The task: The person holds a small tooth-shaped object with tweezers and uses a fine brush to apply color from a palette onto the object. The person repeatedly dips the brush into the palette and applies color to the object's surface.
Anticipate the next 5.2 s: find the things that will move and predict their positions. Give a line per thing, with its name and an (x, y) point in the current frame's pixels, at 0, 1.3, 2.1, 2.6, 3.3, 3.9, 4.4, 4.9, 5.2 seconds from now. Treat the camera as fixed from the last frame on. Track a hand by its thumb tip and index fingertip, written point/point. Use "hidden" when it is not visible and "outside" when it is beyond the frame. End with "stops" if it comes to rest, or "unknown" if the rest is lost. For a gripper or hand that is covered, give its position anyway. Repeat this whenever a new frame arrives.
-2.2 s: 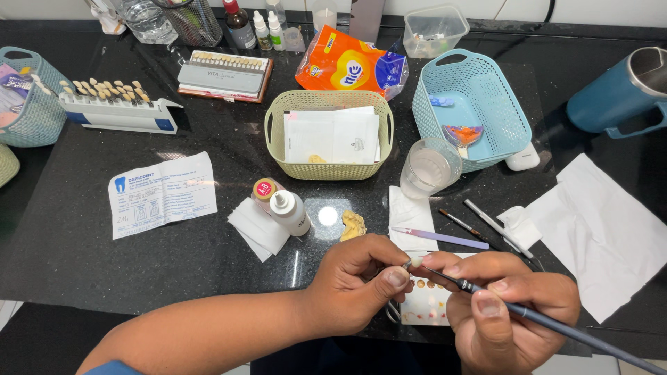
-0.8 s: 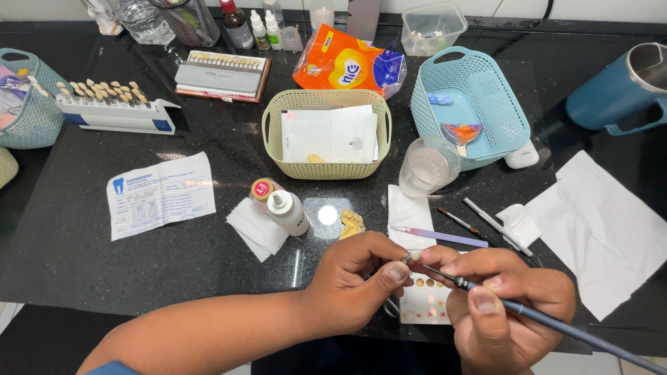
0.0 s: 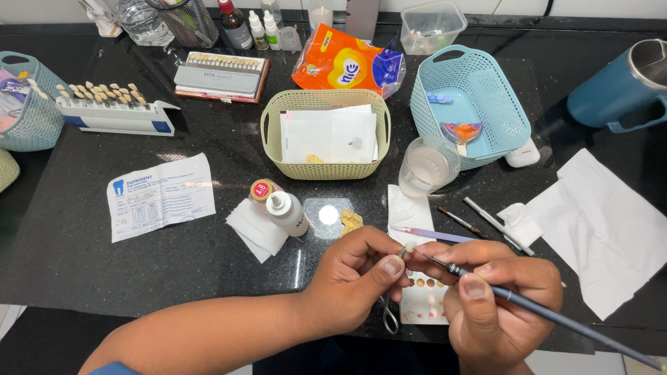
blue-grey handled fine brush: (542, 310) (548, 296) (543, 290) (499, 321) (488, 319) stops
small ceramic tooth crown: (410, 247) (417, 259) (408, 251) stops
left hand: (392, 263)/(401, 260) (408, 272)/(409, 260) stops
right hand: (473, 275)/(491, 266) (499, 277)/(506, 273) (495, 271)/(505, 262) (460, 290)/(484, 278) (447, 293)/(465, 276) stops

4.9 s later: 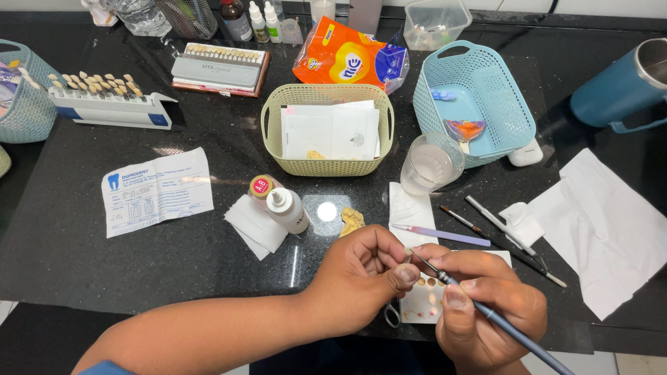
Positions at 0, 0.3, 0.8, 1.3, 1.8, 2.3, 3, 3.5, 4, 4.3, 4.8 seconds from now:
right hand: (458, 292)/(471, 275) (455, 292)/(470, 277) (461, 288)/(485, 272) (451, 287)/(456, 280) (464, 291)/(484, 277) (459, 294)/(472, 281) (461, 289)/(485, 273) (459, 288)/(476, 274) (458, 288)/(478, 274) (462, 290)/(478, 276) (458, 294)/(472, 280)

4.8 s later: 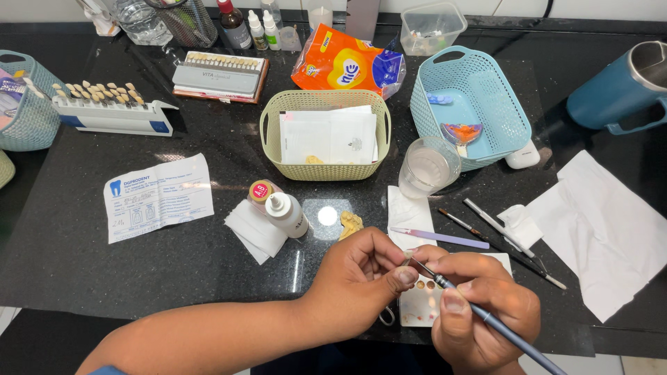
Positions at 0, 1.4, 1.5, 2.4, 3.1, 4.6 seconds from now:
blue-grey handled fine brush: (490, 319) (534, 317) (531, 316) (530, 319) (539, 320) (531, 320)
metal ring-handled locking tweezers: (386, 310) (395, 299) stops
right hand: (454, 295)/(469, 281) (482, 285)/(500, 276) (481, 286)/(499, 277) (477, 288)/(492, 279) (478, 285)/(496, 275) (479, 286)/(499, 279)

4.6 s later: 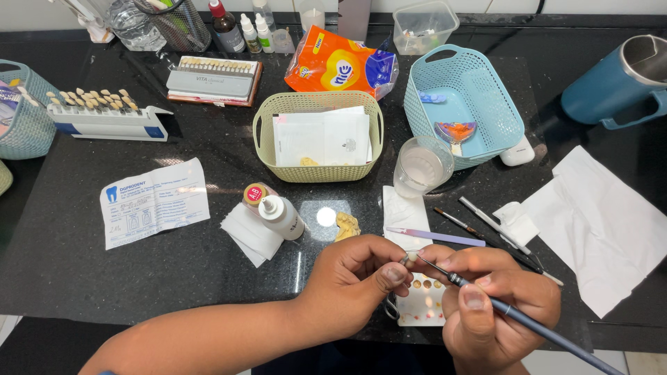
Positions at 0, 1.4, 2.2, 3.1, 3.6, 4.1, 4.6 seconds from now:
blue-grey handled fine brush: (523, 319) (505, 320) (516, 318) (578, 298) (497, 272) stops
metal ring-handled locking tweezers: (389, 300) (387, 300) (387, 302) (327, 344) (325, 336) (313, 334) (316, 326)
small ceramic tooth crown: (412, 255) (411, 255) (408, 251) (319, 284) (320, 277) (304, 280) (311, 275)
bunch of tooth shade tabs: hidden hidden hidden (378, 276) (378, 276) (356, 274) (374, 263)
left hand: (399, 268)/(406, 265) (402, 269)/(405, 266) (395, 265)/(405, 264) (316, 310)/(326, 295) (316, 305)/(326, 287) (300, 306)/(310, 288) (308, 299)/(318, 286)
right hand: (472, 285)/(492, 278) (468, 293)/(481, 283) (468, 288)/(490, 278) (572, 315)/(575, 302) (445, 326)/(444, 315) (362, 298)/(378, 291) (376, 293)/(379, 269)

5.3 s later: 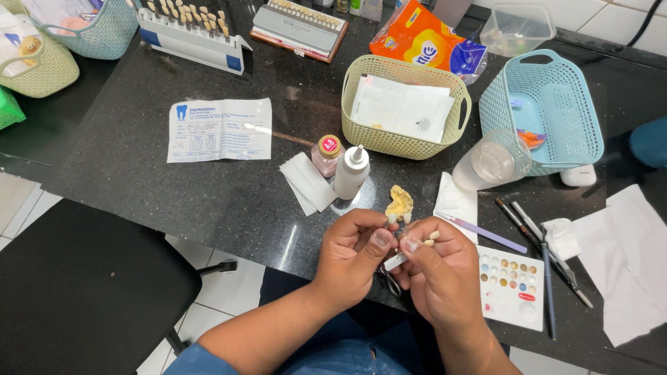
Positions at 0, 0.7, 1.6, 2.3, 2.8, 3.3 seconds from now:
metal ring-handled locking tweezers: (386, 269) (390, 274) (389, 273) (363, 266) (369, 297) (400, 291)
small ceramic tooth crown: (392, 219) (392, 221) (390, 221) (396, 246) (409, 276) (405, 225)
bunch of tooth shade tabs: (411, 246) (407, 248) (404, 249) (410, 261) (418, 277) (420, 257)
left hand: (383, 238)/(387, 227) (383, 241)/(385, 229) (382, 242)/(385, 230) (395, 261)/(390, 252) (410, 290)/(398, 277) (399, 249)/(400, 240)
right hand: (411, 240)/(410, 243) (406, 241)/(403, 245) (405, 242)/(402, 246) (413, 255)/(408, 257) (422, 275)/(417, 275) (422, 253)/(420, 261)

